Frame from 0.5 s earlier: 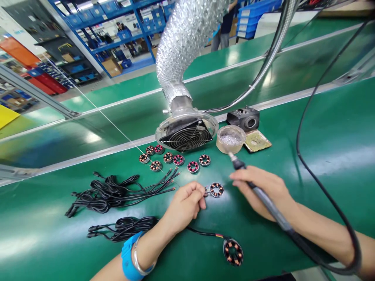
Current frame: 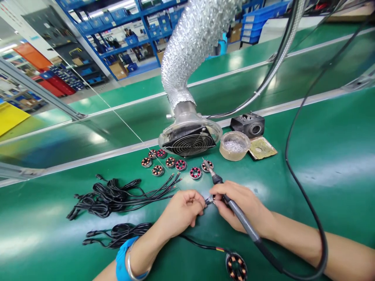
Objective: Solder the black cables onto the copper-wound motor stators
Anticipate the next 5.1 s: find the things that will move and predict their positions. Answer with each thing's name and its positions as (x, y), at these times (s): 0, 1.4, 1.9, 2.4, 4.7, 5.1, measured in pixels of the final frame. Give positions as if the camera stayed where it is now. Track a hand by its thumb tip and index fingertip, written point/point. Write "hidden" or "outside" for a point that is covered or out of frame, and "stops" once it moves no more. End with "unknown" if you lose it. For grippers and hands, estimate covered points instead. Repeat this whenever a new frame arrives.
soldering iron: (231, 204) (232, 205) (198, 202) (164, 200) (228, 217) (229, 226)
bunch of black cables with stators: (129, 233) (129, 233) (137, 250) outside (47, 139) (47, 139)
copper-wound stator: hidden hidden hidden hidden (216, 215) (214, 227)
thin solder wire: (132, 131) (156, 146) (118, 141) (50, 172) hidden (139, 146)
left hand: (203, 205)/(204, 208) (173, 198)/(185, 187) (128, 264)/(129, 247) (28, 262)/(36, 258) unknown

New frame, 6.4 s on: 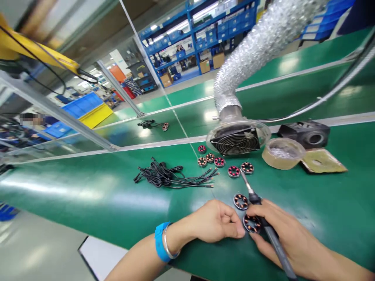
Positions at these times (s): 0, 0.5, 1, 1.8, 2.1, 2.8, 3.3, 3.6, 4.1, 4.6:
soldering iron: (267, 226) (263, 220) (265, 225) (281, 225) (290, 236) (273, 238) (277, 231) (261, 231) (356, 254) (346, 248)
copper-wound stator: (253, 222) (252, 223) (252, 223) hidden hidden hidden hidden hidden (263, 220) (263, 220)
bundled black cable: hidden (160, 178) (174, 208) (181, 207) (179, 205) (182, 208) stops
thin solder wire: (185, 131) (178, 132) (184, 140) (209, 126) (205, 126) (193, 132) (186, 136) (187, 136) (190, 134) (191, 138)
left hand: (246, 236)/(240, 239) (169, 172)/(170, 173) (183, 214)/(185, 214) (248, 222)/(241, 223) (254, 211)/(252, 227) (247, 215)/(246, 223) (247, 216)/(246, 225) (242, 216)/(232, 230) (247, 210)/(243, 216) (246, 206)/(241, 216)
right hand: (258, 230)/(247, 218) (255, 231)/(245, 214) (257, 229)/(245, 214) (260, 219)/(257, 214) (263, 225)/(261, 221) (258, 224)/(250, 219) (264, 221)/(252, 213) (259, 228)/(237, 221) (318, 235)/(307, 212) (304, 230)/(296, 222)

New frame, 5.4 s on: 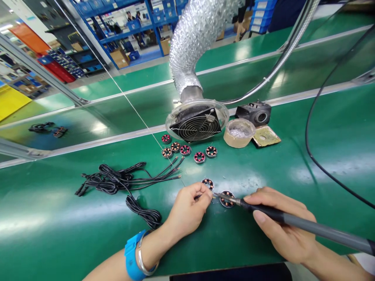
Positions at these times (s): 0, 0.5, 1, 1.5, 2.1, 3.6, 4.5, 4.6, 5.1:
soldering iron: (281, 216) (289, 219) (235, 208) (239, 213) (240, 213) (291, 232) (244, 227) (244, 228) (250, 222)
thin solder wire: (149, 130) (148, 130) (143, 128) (142, 130) (141, 129) (141, 132) stops
left hand: (212, 193)/(210, 202) (211, 192)/(210, 202) (214, 194)/(211, 207) (213, 194)/(211, 211) (213, 194)/(210, 205) (211, 197)/(211, 208) (213, 202)/(213, 213) (214, 202)/(213, 215) (216, 199)/(211, 213)
right hand: (255, 210)/(248, 203) (263, 211)/(253, 204) (223, 200)/(211, 197) (225, 202)/(214, 198) (225, 200)/(214, 193) (273, 224)/(258, 213) (230, 216)/(218, 211) (229, 217)/(217, 211) (234, 210)/(223, 207)

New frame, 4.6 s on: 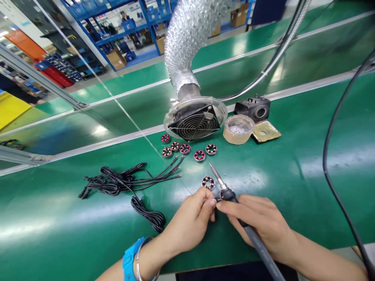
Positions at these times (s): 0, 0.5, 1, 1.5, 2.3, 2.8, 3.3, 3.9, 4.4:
soldering iron: (246, 224) (252, 218) (257, 217) (302, 229) (303, 236) (309, 210) (257, 202) (242, 212) (243, 211)
thin solder wire: (141, 132) (142, 133) (138, 131) (138, 131) (139, 131) (139, 129) (139, 124) (145, 132) (152, 131)
left hand: (216, 199)/(215, 212) (218, 196)/(213, 210) (217, 195)/(211, 208) (217, 197)/(211, 210) (218, 198)/(212, 211) (217, 198)/(212, 210) (214, 196)/(211, 205) (222, 208)/(222, 219) (216, 255)/(232, 220)
right hand: (231, 214)/(219, 208) (235, 207)/(224, 204) (237, 204)/(227, 195) (274, 223)/(266, 210) (281, 226)/(269, 219) (276, 196)/(270, 184) (237, 197)/(233, 190) (229, 211)/(221, 209) (231, 206)/(224, 207)

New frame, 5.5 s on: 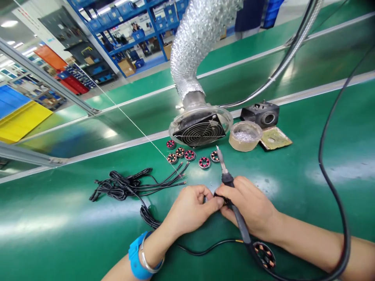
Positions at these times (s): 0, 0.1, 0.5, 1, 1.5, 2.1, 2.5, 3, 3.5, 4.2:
soldering iron: (237, 207) (236, 207) (238, 206) (235, 212) (233, 213) (238, 212) (237, 212) (237, 208) (238, 200) (246, 202)
copper-wound stator: (221, 198) (222, 200) (224, 198) (223, 202) (218, 205) (223, 206) (222, 205) (224, 206) (227, 201) (223, 203)
bundled black cable: (149, 219) (149, 219) (149, 219) (149, 219) (149, 219) (149, 219) (149, 219) (149, 219) (157, 241) (130, 243)
thin solder wire: (149, 140) (156, 136) (148, 137) (158, 136) (168, 133) (151, 136) (161, 138) (149, 140) (131, 135) (159, 128)
left hand: (218, 200)/(210, 206) (220, 199)/(213, 206) (213, 213)/(204, 214) (222, 208)/(208, 206) (217, 207)/(211, 205) (213, 202)/(207, 207) (216, 211)/(210, 214) (207, 207)/(209, 203) (115, 231)/(130, 225) (167, 219)/(168, 222)
right hand: (225, 199)/(219, 196) (225, 200)/(217, 196) (228, 199)/(219, 196) (227, 205)/(216, 199) (224, 205)/(212, 199) (229, 209)/(217, 203) (230, 209)/(216, 201) (229, 210)/(216, 201) (227, 207)/(219, 192) (225, 210)/(221, 190)

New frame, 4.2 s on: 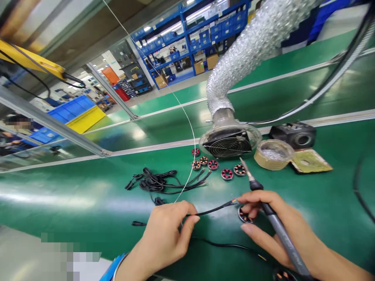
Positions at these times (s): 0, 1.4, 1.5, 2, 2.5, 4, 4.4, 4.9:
soldering iron: (272, 219) (270, 220) (271, 219) (270, 216) (271, 219) (304, 225) stops
bundled black cable: (163, 205) (170, 210) (176, 213) (174, 212) (172, 213) (172, 209) stops
thin solder wire: (193, 137) (180, 132) (179, 132) (181, 135) (179, 136) (183, 144) stops
right hand: (248, 222)/(245, 202) (249, 214)/(246, 209) (247, 213)/(246, 208) (244, 211)/(248, 202) (248, 208)/(244, 207) (276, 214)/(270, 208) (274, 216)/(268, 209) (275, 216)/(267, 208)

